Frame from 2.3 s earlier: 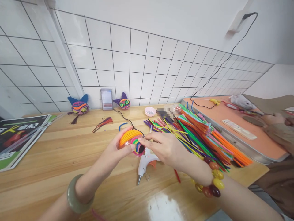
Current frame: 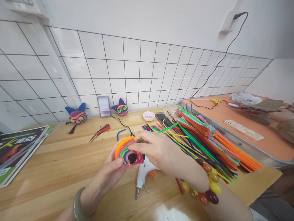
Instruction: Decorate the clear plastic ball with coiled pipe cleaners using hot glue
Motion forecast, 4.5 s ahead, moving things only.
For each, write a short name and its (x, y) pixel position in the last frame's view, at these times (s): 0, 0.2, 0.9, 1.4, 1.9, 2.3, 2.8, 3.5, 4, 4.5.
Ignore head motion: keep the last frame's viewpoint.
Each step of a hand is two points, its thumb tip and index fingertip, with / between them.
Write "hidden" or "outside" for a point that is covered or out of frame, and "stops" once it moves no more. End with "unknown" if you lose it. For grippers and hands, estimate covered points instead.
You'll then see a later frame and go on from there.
plastic ball decorated with pipe cleaners: (129, 152) (129, 151) (127, 147) (124, 144) (115, 139) (112, 139) (115, 142) (119, 145) stops
white hot glue gun: (143, 171) (143, 171) (143, 171) (143, 171) (143, 171) (141, 172) (144, 145) stops
green pipe cleaner: (169, 128) (168, 128) (163, 128) (134, 128) (148, 128) (142, 127) stops
left hand: (124, 157)/(127, 137) (125, 155)/(128, 137) (128, 152)/(125, 136) (121, 148)/(123, 134) (110, 139)/(115, 131) (107, 137)/(110, 132) (111, 140)/(112, 131) (119, 140)/(120, 136) stops
right hand: (141, 147)/(130, 151) (141, 146)/(130, 150) (141, 141)/(129, 144) (148, 126)/(140, 125) (145, 134)/(140, 134) (150, 173)/(157, 170) (151, 151)/(152, 154) (151, 150)/(149, 153) (151, 153)/(147, 151) (151, 153)/(149, 154)

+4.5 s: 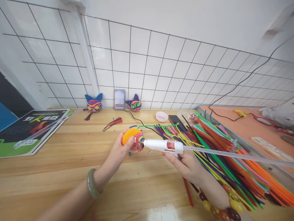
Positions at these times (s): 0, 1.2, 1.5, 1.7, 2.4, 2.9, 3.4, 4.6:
white hot glue gun: (166, 147) (167, 148) (167, 148) (167, 148) (168, 147) (172, 145) (170, 145) (176, 143)
right hand: (165, 155)/(162, 155) (167, 156)/(164, 154) (167, 155)/(165, 155) (168, 156)/(166, 156) (169, 156)/(167, 156) (172, 152)/(172, 158) (170, 152)/(174, 160) (174, 149)/(176, 158)

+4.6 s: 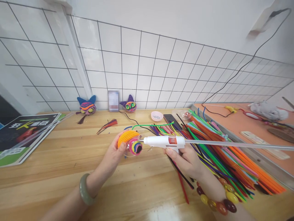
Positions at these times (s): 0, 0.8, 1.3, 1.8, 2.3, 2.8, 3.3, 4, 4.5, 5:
plastic ball decorated with pipe cleaners: (130, 143) (130, 143) (127, 140) (112, 132) (112, 131) (121, 138) (137, 155) stops
white hot glue gun: (167, 142) (167, 143) (170, 136) (142, 171) (139, 174) stops
green pipe cleaner: (154, 125) (154, 125) (154, 125) (154, 125) (156, 125) (145, 121) (149, 147) (148, 149) (148, 149) (146, 150)
left hand: (126, 140)/(129, 129) (126, 141)/(129, 129) (122, 136)/(126, 128) (105, 126)/(112, 124) (105, 126)/(113, 123) (117, 130)/(122, 128) (137, 145)/(140, 140) (141, 149)/(143, 143) (145, 158)/(142, 144) (144, 156)/(140, 143)
right hand: (167, 149)/(170, 157) (167, 149)/(175, 159) (171, 142)/(171, 154) (143, 169)/(144, 175) (139, 133)/(139, 131) (150, 124)/(146, 123) (162, 147)/(152, 144) (162, 148)/(150, 145) (162, 147)/(151, 145) (159, 153)/(149, 149)

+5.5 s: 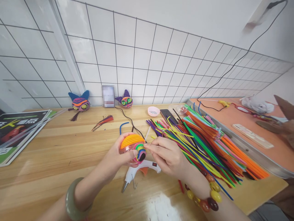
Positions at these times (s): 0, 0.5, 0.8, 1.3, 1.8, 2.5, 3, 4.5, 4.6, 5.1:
right hand: (153, 151)/(143, 147) (154, 152)/(142, 147) (154, 152)/(141, 149) (153, 152)/(141, 147) (153, 153)/(142, 147) (153, 154)/(142, 148) (154, 153)/(143, 148) (147, 156)/(144, 148) stops

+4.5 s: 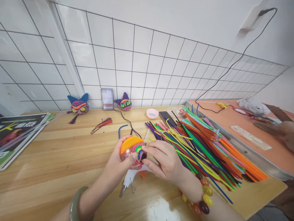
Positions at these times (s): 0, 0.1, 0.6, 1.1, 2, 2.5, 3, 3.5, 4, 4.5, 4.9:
plastic ball decorated with pipe cleaners: (133, 152) (134, 152) (134, 152) (134, 152) (133, 152) (134, 151) (131, 152) (130, 151) (128, 149) (130, 150) (107, 131)
green pipe cleaner: (138, 148) (140, 150) (139, 150) (139, 149) (138, 150) (139, 151) (138, 152) (137, 154) (171, 150) (175, 130) (134, 108)
left hand: (140, 151)/(133, 140) (141, 153)/(133, 140) (141, 152)/(133, 140) (142, 152)/(132, 139) (140, 153)/(131, 140) (134, 149)/(132, 138) (139, 149)/(131, 140) (134, 148)/(129, 138) (130, 147)/(126, 135) (128, 142)/(134, 139) (102, 126)/(108, 121)
right hand: (145, 159)/(142, 151) (144, 160)/(143, 153) (144, 159)/(142, 154) (143, 159)/(142, 154) (143, 161)/(141, 153) (144, 160)/(143, 152) (140, 164)/(139, 157) (144, 159)/(139, 150) (150, 176)/(140, 174) (149, 146)/(143, 145) (146, 160)/(150, 165)

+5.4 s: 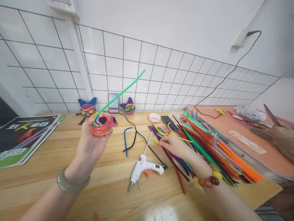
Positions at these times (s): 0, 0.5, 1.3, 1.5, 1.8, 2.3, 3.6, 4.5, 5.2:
plastic ball decorated with pipe cleaners: (102, 123) (112, 129) (121, 133) (122, 133) (124, 136) (129, 137) (136, 143) (136, 145) (139, 145)
green pipe cleaner: (121, 94) (134, 104) (146, 116) (151, 120) (153, 124) (161, 129) (174, 135) (166, 134) (157, 127)
red-handled scissors: hidden hidden (166, 129) (157, 149) (156, 156) (156, 156) (156, 156) (153, 156) (161, 140)
left hand: (96, 117)/(103, 113) (107, 123)/(113, 120) (117, 127)/(120, 125) (121, 128)/(122, 124) (125, 131)/(122, 125) (131, 135)/(125, 126) (143, 143)/(135, 129) (141, 142)/(136, 133) (140, 141)/(138, 132)
right hand: (161, 143)/(160, 147) (165, 141)/(166, 138) (166, 135)/(165, 135) (157, 151)/(158, 152) (155, 160)/(155, 157) (158, 156)/(152, 144) (156, 154)/(151, 149) (154, 153)/(148, 146) (164, 141)/(162, 142)

